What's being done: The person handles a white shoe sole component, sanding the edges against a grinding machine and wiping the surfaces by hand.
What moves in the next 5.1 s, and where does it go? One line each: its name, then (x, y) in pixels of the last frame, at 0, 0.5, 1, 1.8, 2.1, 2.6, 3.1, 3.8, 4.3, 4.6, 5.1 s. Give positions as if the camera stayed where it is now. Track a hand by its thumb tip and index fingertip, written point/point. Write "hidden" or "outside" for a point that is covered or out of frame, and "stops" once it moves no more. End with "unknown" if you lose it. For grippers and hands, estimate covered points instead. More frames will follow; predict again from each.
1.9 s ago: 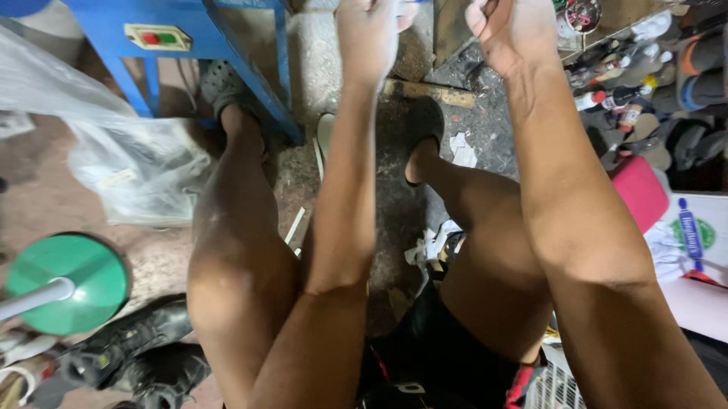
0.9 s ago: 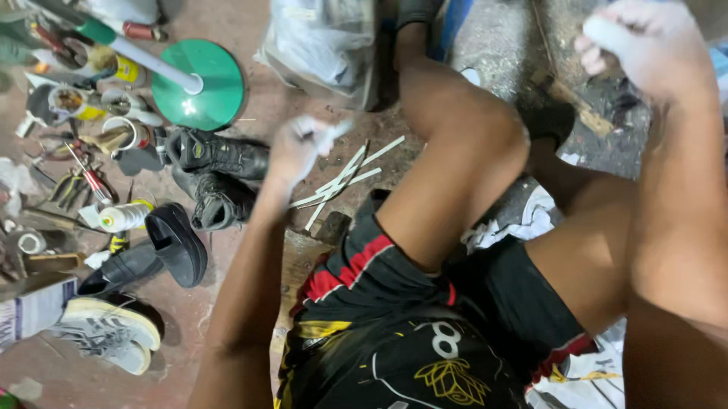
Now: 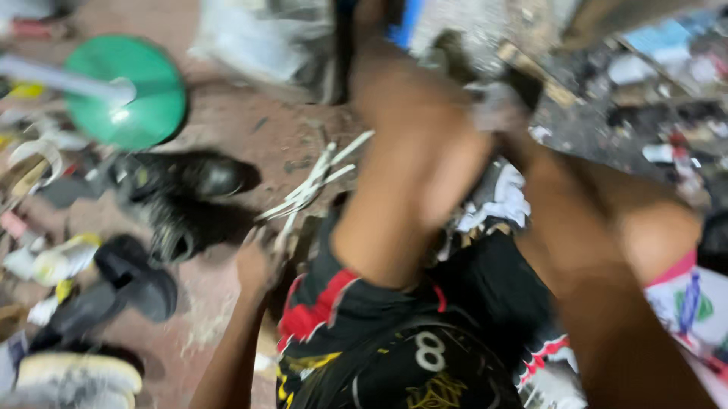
long white sole strip: (393, 129) (393, 129) (393, 132) (649, 3) (685, 1) (594, 20) (575, 90) (606, 131) (578, 157) (562, 164) (549, 120)
left hand: (284, 237)/(271, 231) (273, 250)/(268, 244) (276, 243)/(274, 235) (532, 187)/(541, 149) outside outside outside outside (684, 198)/(689, 187) (679, 182)/(690, 176) (632, 93)/(623, 94)
right hand: (486, 127)/(483, 113) (404, 152)/(406, 153) (399, 153)/(403, 153) (721, 145)/(706, 141) outside (703, 218)/(705, 206) (668, 198)/(681, 209) outside (713, 229)/(709, 218) (679, 217)/(646, 209) (652, 158)/(632, 152)

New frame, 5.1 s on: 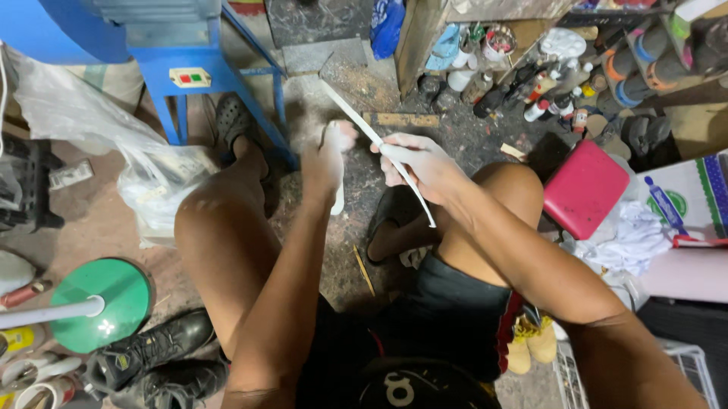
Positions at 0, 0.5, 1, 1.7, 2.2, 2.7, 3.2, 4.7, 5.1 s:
long white sole strip: (382, 145) (367, 63) (365, 42) (368, 35) (365, 34) (366, 39) stops
left hand: (341, 124)/(347, 124) (351, 42)/(356, 53) (343, 21)/(361, 18) (351, 7)/(363, 11) (351, 2)/(360, 14) (352, 9)/(365, 3) (345, 7)/(368, 4) (335, 1)/(359, 9) (331, 2)/(355, 15)
right hand: (387, 149)/(377, 151) (367, 58)/(361, 60) (363, 29)/(354, 28) (365, 6)/(357, 1) (364, 11)/(356, 6) (362, 19)/(358, 17) stops

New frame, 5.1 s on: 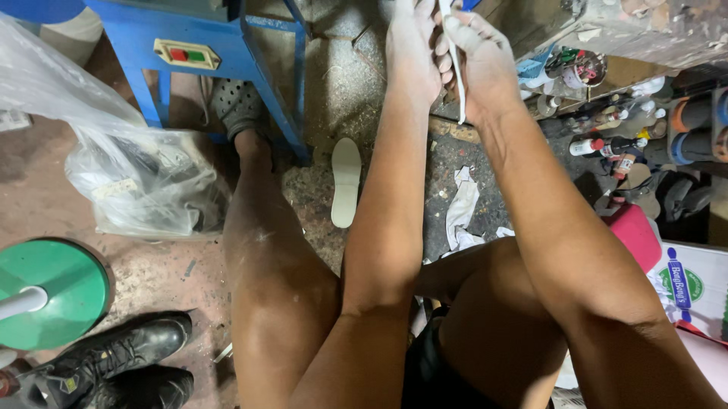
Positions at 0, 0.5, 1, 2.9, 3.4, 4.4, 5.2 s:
long white sole strip: (454, 55) (460, 63) (461, 70) (457, 100) (454, 109) (454, 73) (452, 79)
left hand: outside/(442, 14) outside/(435, 30) outside/(452, 25) (419, 1)/(441, 10) (440, 19)/(453, 17) outside/(445, 31) (442, 12)/(444, 26)
right hand: (451, 20)/(440, 22) (454, 28)/(446, 31) (454, 41)/(445, 43) (461, 107)/(454, 109) (459, 106)/(449, 112) (451, 38)/(443, 39) (446, 51)/(436, 51)

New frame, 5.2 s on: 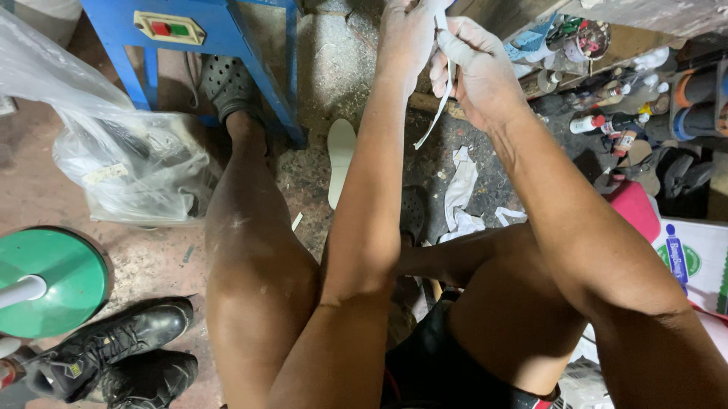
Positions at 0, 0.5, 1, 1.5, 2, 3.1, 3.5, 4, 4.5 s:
long white sole strip: (448, 62) (450, 62) (451, 61) (448, 62) (435, 65) (434, 30) (444, 14) (449, 22) (449, 31)
left hand: outside/(440, 7) outside/(433, 6) outside outside/(438, 0) (399, 2)/outside outside outside outside outside
right hand: (442, 33)/(431, 33) (445, 32)/(434, 32) (445, 45)/(438, 47) (443, 37)/(435, 42) (463, 82)/(457, 87) (430, 38)/(427, 52) (442, 6)/(426, 16) outside outside/(430, 1)

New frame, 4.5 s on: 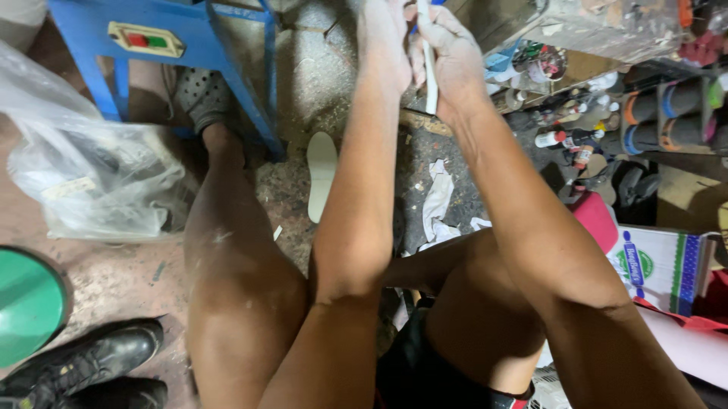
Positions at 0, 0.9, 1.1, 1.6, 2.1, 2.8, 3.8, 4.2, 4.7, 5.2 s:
long white sole strip: (428, 48) (431, 68) (434, 68) (441, 81) (443, 93) (434, 107) (420, 15) (420, 22) (422, 35) (428, 53)
left hand: outside/(408, 7) outside/(406, 1) outside/(408, 1) (407, 0)/(411, 2) (405, 3)/(414, 16) (425, 9)/(437, 13) outside/(416, 21) outside/(409, 29) outside/(413, 24) outside/(413, 30)
right hand: (424, 14)/(410, 20) (417, 37)/(407, 42) (421, 39)/(410, 44) (430, 58)/(416, 57) (430, 81)/(417, 77) (426, 50)/(417, 66) (428, 8)/(416, 13) (428, 1)/(423, 16) (427, 18)/(421, 20) (431, 32)/(418, 34)

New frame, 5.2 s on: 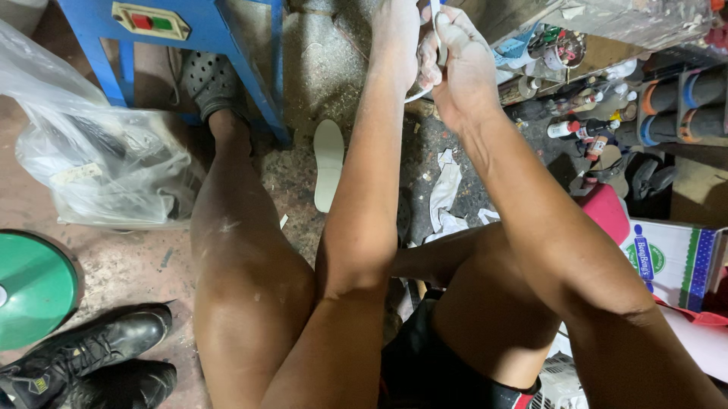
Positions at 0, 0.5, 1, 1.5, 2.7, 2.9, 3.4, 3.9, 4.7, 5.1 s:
long white sole strip: (438, 40) (440, 50) (441, 62) (440, 66) (426, 28) (431, 17) (427, 1) outside (428, 3) outside
left hand: outside/(423, 16) outside/(427, 3) outside/(432, 8) outside/(437, 13) outside outside outside outside outside outside
right hand: (442, 17)/(428, 20) (443, 29)/(432, 25) (439, 38)/(430, 34) (435, 39)/(428, 38) (446, 42)/(439, 48) (441, 32)/(433, 41) (432, 8)/outside outside (435, 3)/outside outside

